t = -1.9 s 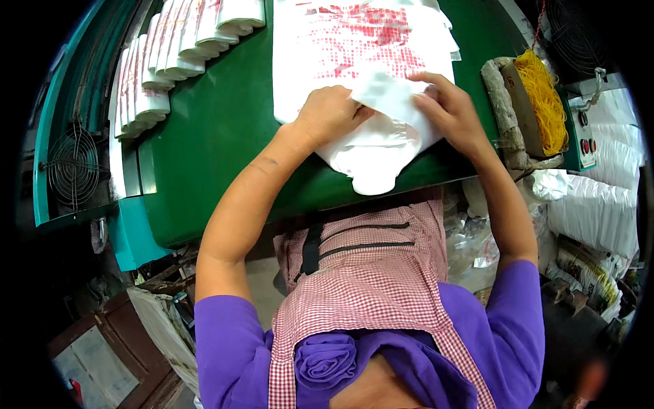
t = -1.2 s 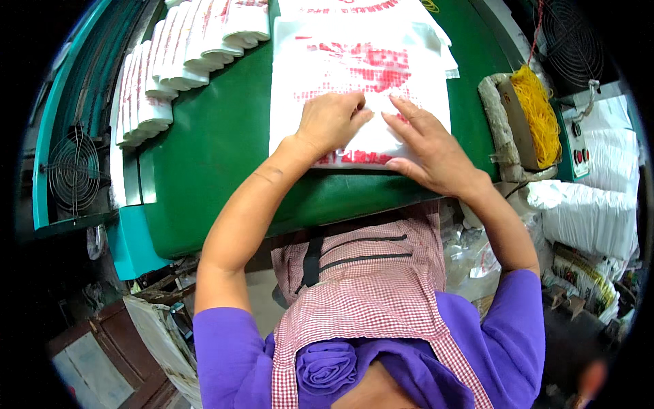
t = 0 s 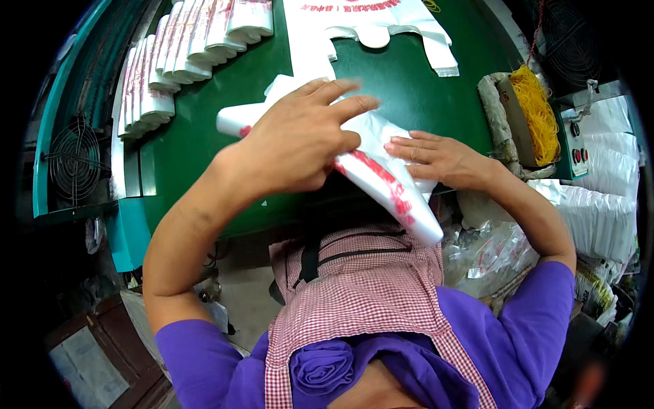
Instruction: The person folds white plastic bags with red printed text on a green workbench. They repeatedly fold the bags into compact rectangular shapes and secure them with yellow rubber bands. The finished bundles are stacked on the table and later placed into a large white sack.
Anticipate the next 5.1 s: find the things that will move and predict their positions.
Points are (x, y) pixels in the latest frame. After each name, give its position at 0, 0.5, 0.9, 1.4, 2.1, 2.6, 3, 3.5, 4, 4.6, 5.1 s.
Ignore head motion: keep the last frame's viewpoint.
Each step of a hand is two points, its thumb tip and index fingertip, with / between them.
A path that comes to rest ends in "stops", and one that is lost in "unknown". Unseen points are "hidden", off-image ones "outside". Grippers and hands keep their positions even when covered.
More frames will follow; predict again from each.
white plastic bag stack with red print: (360, 153) (352, 168) (344, 156) (331, 165) (324, 163) (304, 37) (274, 10) (253, 22) (258, 26) (323, 74) (365, 114)
row of folded plastic bag bundles: (186, 51) (186, 51) (186, 51) (186, 51) (186, 51) (186, 51) (183, 58) (187, 65) (203, 66) (237, 154) (268, 184)
yellow rubber band: hidden hidden hidden outside (311, 73) hidden hidden hidden hidden hidden hidden
left hand: (323, 156)/(342, 143) (325, 200)/(332, 179) (344, 165)/(349, 123) (305, 188)/(302, 159) (314, 160)/(307, 124) (216, 49)/(216, 35) (216, 29)/(189, 22) (181, 50)/(157, 54) (154, 72)/(148, 80) (183, 206)/(167, 200) (177, 196)/(167, 188)
right hand: (421, 171)/(391, 167) (398, 211)/(398, 177) (399, 55)/(398, 52) outside (437, 117)/outside (301, 20)/(301, 13) (226, 3)/outside (220, 30)/outside (218, 32)/outside (272, 72)/(290, 26) (164, 74)/(178, 69)

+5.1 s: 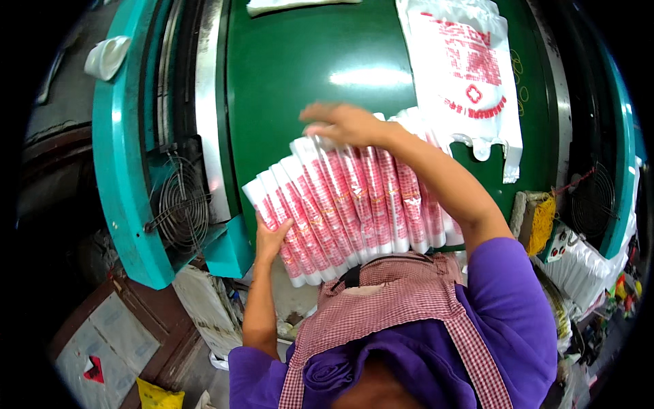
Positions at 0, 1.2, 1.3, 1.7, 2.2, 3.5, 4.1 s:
white plastic bag stack with red print: (446, 194) (527, 246) (554, 270) (556, 343) (587, 312) (629, 187) hidden
row of folded plastic bag bundles: (353, 204) (488, 250) (537, 274) (567, 315) (597, 287) hidden (629, 172)
left hand: (290, 220)/(268, 204) (414, 283)/(384, 208) (482, 299)/(466, 225) (571, 302)/(576, 277) (602, 272)/(602, 256) unknown
right hand: (309, 139)/(306, 114) (518, 293)/(569, 243) (541, 312)/(583, 281) (554, 334)/(563, 329) (585, 302)/(589, 303) (632, 182)/(627, 188) (628, 187)/(628, 196)

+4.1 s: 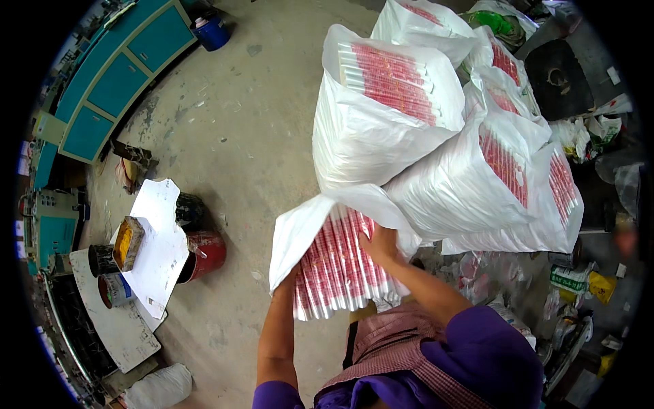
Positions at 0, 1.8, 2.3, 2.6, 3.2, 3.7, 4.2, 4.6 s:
row of folded plastic bag bundles: (339, 261) (366, 262) (366, 262) (366, 262) hidden hidden hidden hidden
left hand: (306, 245)/(293, 233) (376, 325)/(374, 323) (356, 350)/(377, 332) (409, 258)/(428, 240) (545, 268)/(553, 265) (587, 270)/(589, 272) (579, 337)/(579, 343) (565, 367)/(562, 372)
right hand: (362, 232)/(372, 211) (373, 295)/(376, 278) (413, 248)/(426, 215) (477, 261)/(497, 240) (544, 350)/(548, 359) (531, 377)/(527, 389) (533, 368)/(532, 382) (550, 381)/(545, 393)

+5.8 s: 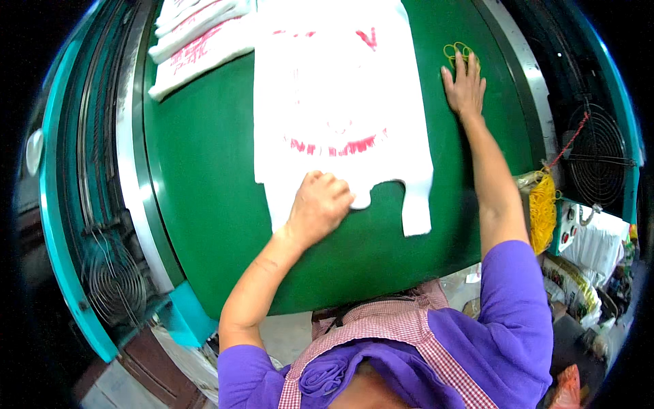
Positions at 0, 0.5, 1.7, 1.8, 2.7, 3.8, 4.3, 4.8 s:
white plastic bag stack with red print: (339, 102) (356, 208) (355, 173) (354, 181) (354, 240) (363, 231) (345, 222) (333, 238)
yellow rubber band: hidden hidden hidden hidden hidden hidden (389, 198) (394, 307)
left hand: (343, 207)/(351, 199) (332, 304)/(334, 280) (346, 247)/(353, 234) (343, 231)/(345, 221) (343, 276)/(349, 264) (366, 252)/(365, 219) (346, 262)/(340, 239) (329, 266)/(319, 235)
right hand: (445, 71)/(463, 56) (434, 229)/(435, 197) (364, 236)/(359, 205) (373, 249)/(365, 214) (415, 252)/(394, 236) (430, 127)/(433, 110) (386, 188)/(382, 176) (420, 319)/(411, 313)

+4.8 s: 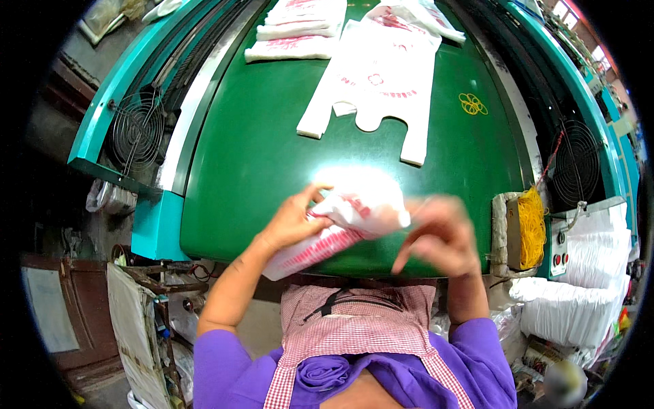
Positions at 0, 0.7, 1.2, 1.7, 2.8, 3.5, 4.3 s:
white plastic bag stack with red print: (335, 223) (223, 130) stops
white plastic bag stack with red print: (380, 74) (379, 130) (377, 167) (378, 172) (368, 224) (373, 223) (372, 245)
left hand: (329, 222)/(331, 189) (306, 247)/(312, 213) (316, 226)/(320, 220) (340, 260)/(368, 245) (322, 257)/(338, 243) (341, 244)/(362, 231) (349, 261)/(346, 246)
right hand: (416, 249)/(410, 214) (386, 204)/(385, 199) (435, 268)/(428, 252) (372, 231)/(378, 218) (416, 232)/(412, 203) (404, 269)/(407, 234) (482, 111)/(485, 113)

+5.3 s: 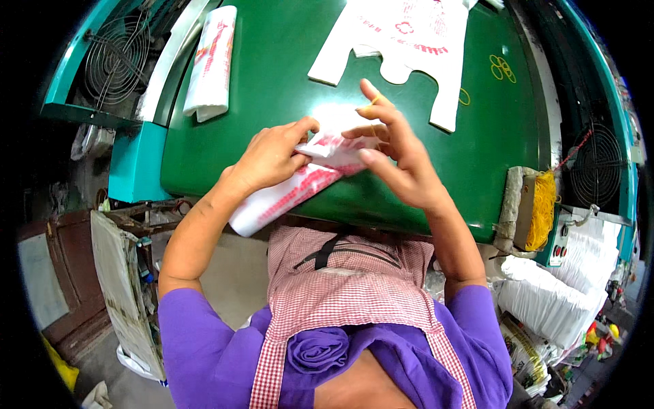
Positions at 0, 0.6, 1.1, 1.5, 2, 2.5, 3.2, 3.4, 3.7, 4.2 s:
white plastic bag stack with red print: (301, 176) (240, 73) (232, 59) stops
white plastic bag stack with red print: (404, 29) (404, 29) (397, 54) (379, 114) (378, 116) (379, 114) (374, 101) (379, 101) (378, 98) (354, 158)
left hand: (301, 154)/(311, 130) (221, 60)/(228, 55) (301, 137)/(309, 108) (278, 216)/(308, 190) (284, 191)/(293, 189) (351, 147)/(344, 143) (367, 135)/(364, 130) (367, 141)/(378, 113) (352, 141)/(365, 133) (318, 175)/(334, 166)
right hand: (350, 189)/(339, 159) (437, 140)/(445, 119) (378, 113)/(383, 106) (426, 210)/(434, 172) (423, 236)/(432, 189) (428, 208)/(423, 198) (399, 157)/(408, 123) (384, 174)/(396, 138) (411, 196)/(405, 173) (409, 199)/(387, 187)

